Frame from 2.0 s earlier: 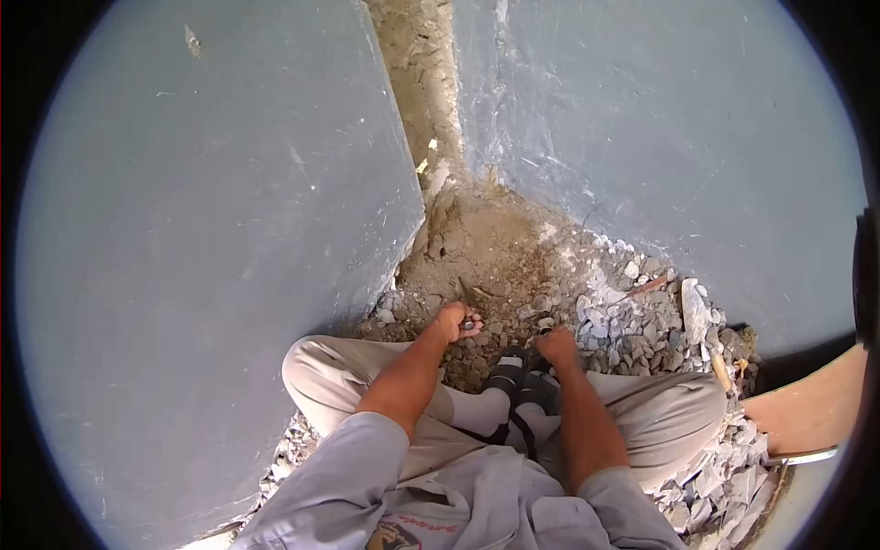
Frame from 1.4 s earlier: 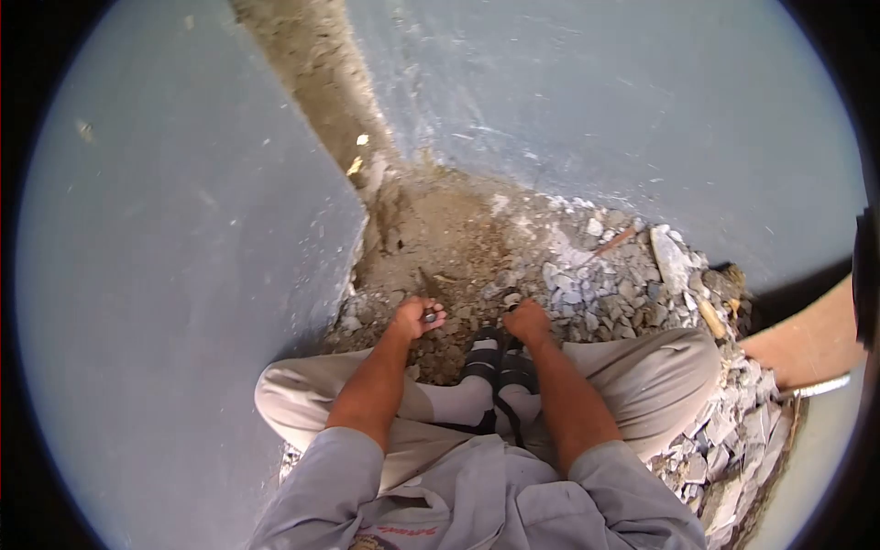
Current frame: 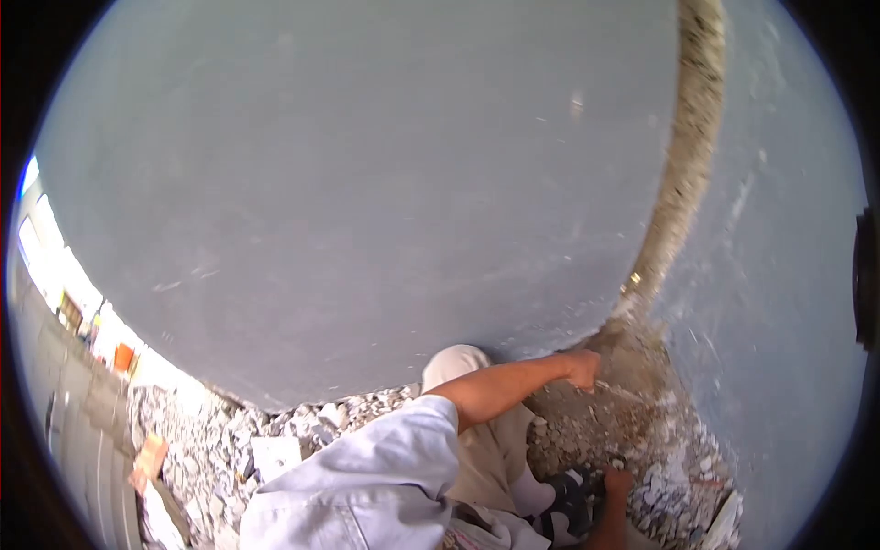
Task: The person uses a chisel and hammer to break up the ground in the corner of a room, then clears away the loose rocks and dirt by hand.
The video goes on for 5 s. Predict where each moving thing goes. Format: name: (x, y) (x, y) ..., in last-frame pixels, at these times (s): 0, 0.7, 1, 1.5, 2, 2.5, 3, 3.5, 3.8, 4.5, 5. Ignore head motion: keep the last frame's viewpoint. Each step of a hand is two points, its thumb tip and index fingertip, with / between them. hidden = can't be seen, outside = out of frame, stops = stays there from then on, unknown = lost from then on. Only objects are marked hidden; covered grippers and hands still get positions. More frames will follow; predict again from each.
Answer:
metal chisel: (605, 386) (536, 367) (534, 368) (535, 369) (566, 364) (595, 404) (607, 390) (611, 383) (597, 381) (598, 384) (603, 388)
hammer with black wrapped handle: (616, 466) hidden hidden hidden (609, 468) (656, 415) (648, 392) (677, 369) (622, 389) (631, 387) (656, 370)
left hand: (586, 392)/(582, 384) (507, 359)/(510, 350) (507, 358)/(511, 350) (507, 361)/(510, 351) (541, 365)/(534, 358) (597, 390)/(601, 393) (607, 379)/(611, 382) (605, 373)/(609, 376) (599, 375)/(603, 376) stops
right hand: (605, 465)/(617, 473) (586, 444)/(600, 444) (586, 440)/(598, 439) (592, 439)/(600, 437) (609, 464)/(607, 460) (636, 423)/(643, 419) (632, 402)/(638, 401) (655, 375)/(660, 374) (617, 400)/(621, 399) (617, 402)/(621, 402) (636, 377)/(641, 378)

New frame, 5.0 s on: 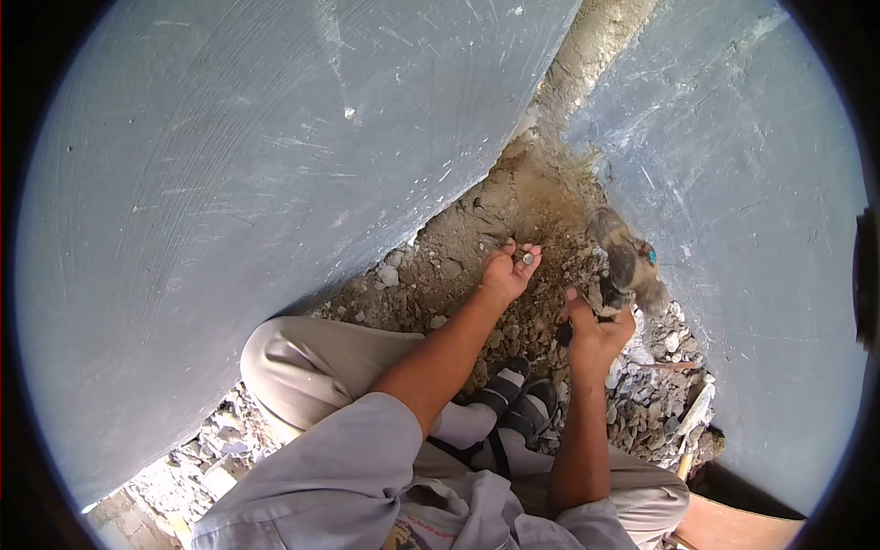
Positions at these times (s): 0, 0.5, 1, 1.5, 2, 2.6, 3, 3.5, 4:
metal chisel: (517, 253) (541, 264) (521, 241) (522, 249) (493, 230) (491, 232) (502, 230) stops
hammer with black wrapped handle: (616, 282) (656, 290) (662, 298) (622, 282) (547, 258) (541, 266) (665, 325) (744, 354) (719, 299)
left hand: (508, 240)/(517, 242) (534, 245)/(539, 251) (512, 230)/(516, 231) (510, 234)/(517, 235) (497, 222)/(505, 221) (493, 223)/(502, 225) stops
right hand: (581, 295)/(591, 293) (616, 295)/(625, 295) (617, 294)/(630, 290) (586, 291)/(594, 286) (534, 282)/(539, 279) (526, 294)/(533, 290) (602, 267)/(605, 257) (699, 276)/(678, 275) (662, 275)/(657, 271)

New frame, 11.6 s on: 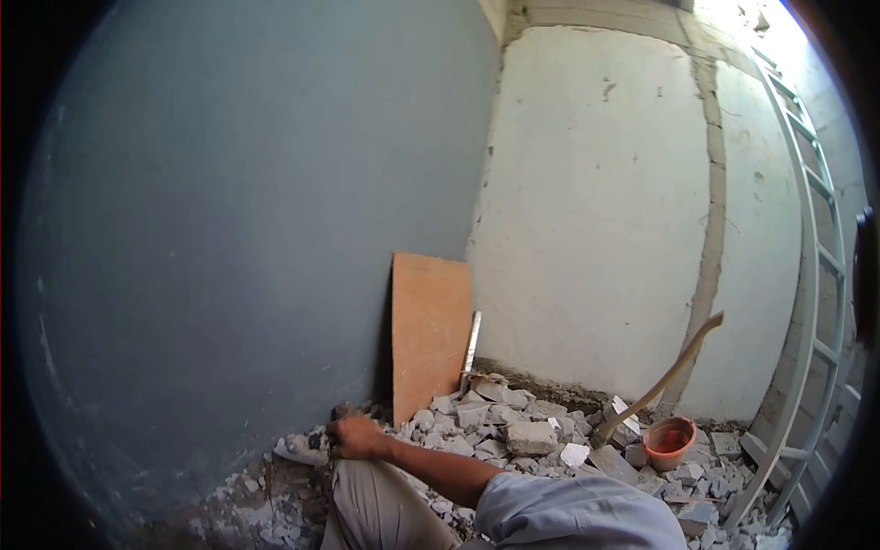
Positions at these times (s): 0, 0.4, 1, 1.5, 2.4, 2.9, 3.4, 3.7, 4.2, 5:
hammer with black wrapped handle: hidden (251, 438) outside (157, 533) outside outside outside outside hidden outside

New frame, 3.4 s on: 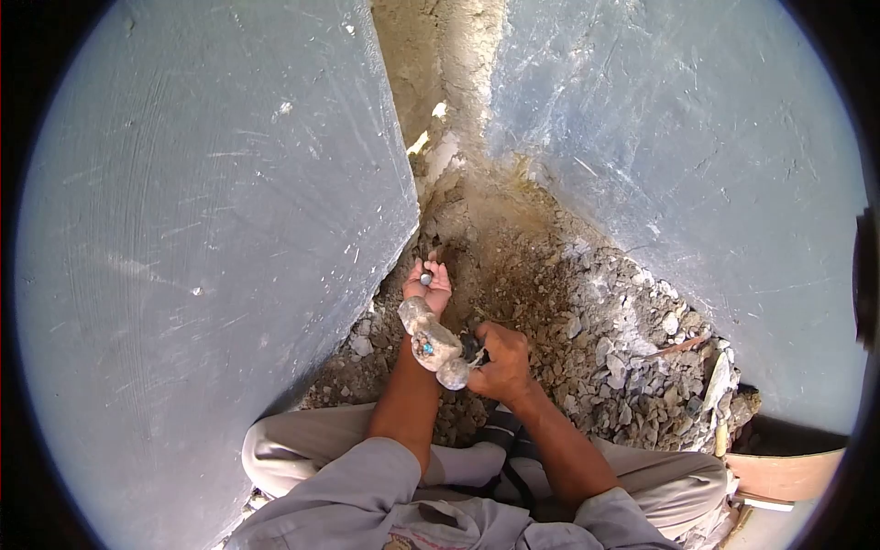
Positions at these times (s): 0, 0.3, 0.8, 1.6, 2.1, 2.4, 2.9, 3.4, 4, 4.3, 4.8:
metal chisel: (424, 268) (410, 268) (422, 269) (439, 267) (428, 263) (426, 270) (446, 277) (454, 284) (446, 286) (450, 290) (507, 284)
hammer with black wrapped handle: (445, 348) (438, 356) (417, 338) (448, 330) (444, 293) (436, 335) (485, 313) (508, 305) (509, 313) (537, 321) (573, 402)
left hand: (415, 260)/(427, 256) (406, 258)/(420, 250) (419, 258)/(424, 260) (433, 255)/(438, 256) (416, 257)/(420, 256) (419, 255)/(424, 259) (442, 259)/(452, 262) (452, 261)/(462, 268) (442, 267)/(446, 266) (450, 272)/(453, 271) (529, 303)/(531, 313)
right hand: (458, 356)/(479, 341) (453, 362)/(473, 342) (438, 344)/(455, 331) (460, 350)/(474, 338) (456, 321)/(469, 310) (453, 325)/(461, 311) (485, 342)/(498, 335) (502, 335)/(513, 331) (514, 341)/(531, 329) (554, 343)/(568, 327) (639, 378)/(655, 349)

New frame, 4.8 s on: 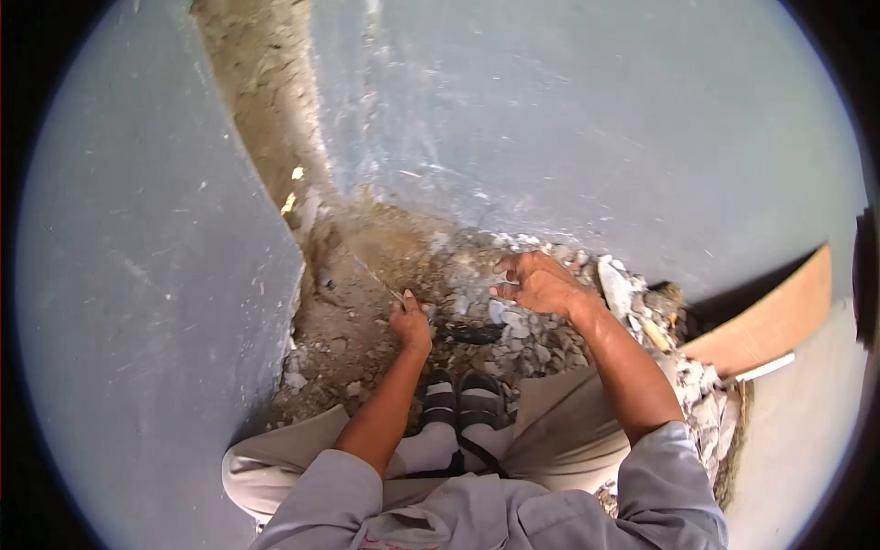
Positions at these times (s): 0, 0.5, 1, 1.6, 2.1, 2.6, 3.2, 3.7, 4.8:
metal chisel: (386, 286) (533, 284) (537, 312) (528, 310) (521, 316) (526, 331) (524, 325) (535, 326) hidden
hammer with black wrapped handle: (461, 333) (461, 333) (461, 333) (461, 333) (461, 333) (452, 337) (471, 347) (477, 355) (466, 320)
left hand: (409, 294)/(415, 302) (537, 338)/(529, 339) (544, 349)/(538, 341) (526, 348)/(523, 343) (506, 334)/(503, 329) (468, 347)/(471, 324) (486, 360)/(490, 339) (491, 348)/(490, 336) (360, 258)/(341, 243)
right hand: (493, 294)/(503, 272) (533, 297)/(536, 305) (531, 312)/(543, 311) (536, 326)/(540, 316) (534, 327)/(539, 316) (543, 329)/(541, 324) (538, 329)/(535, 325) (536, 322)/(535, 312) (577, 274)/(588, 262)

